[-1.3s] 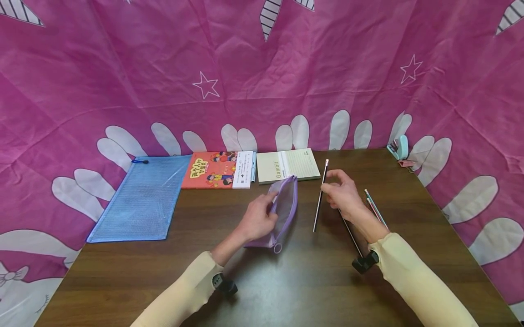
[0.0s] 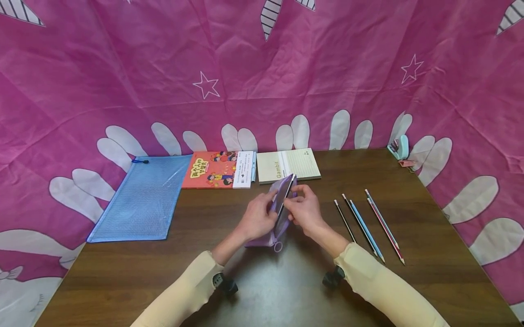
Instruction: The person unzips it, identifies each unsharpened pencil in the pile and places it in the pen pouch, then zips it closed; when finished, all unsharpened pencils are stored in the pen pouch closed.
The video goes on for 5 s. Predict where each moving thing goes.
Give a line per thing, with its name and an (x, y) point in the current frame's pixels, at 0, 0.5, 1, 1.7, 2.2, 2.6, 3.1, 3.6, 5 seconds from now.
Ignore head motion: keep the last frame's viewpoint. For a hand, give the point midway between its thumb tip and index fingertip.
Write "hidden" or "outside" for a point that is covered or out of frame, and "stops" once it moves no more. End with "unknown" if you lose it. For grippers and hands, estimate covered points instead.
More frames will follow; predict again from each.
purple mesh pen pouch: (277, 213) (278, 213) (278, 212) (281, 210) (279, 205) (275, 205) (275, 206) (286, 202) (273, 204)
left hand: (273, 201) (271, 200) (270, 200) (272, 203) (258, 201) (234, 210) (238, 213) (239, 210) (242, 209)
right hand: (285, 196) (285, 198) (305, 187) (310, 190) (309, 196) (309, 196) (305, 201) (236, 214) (261, 203)

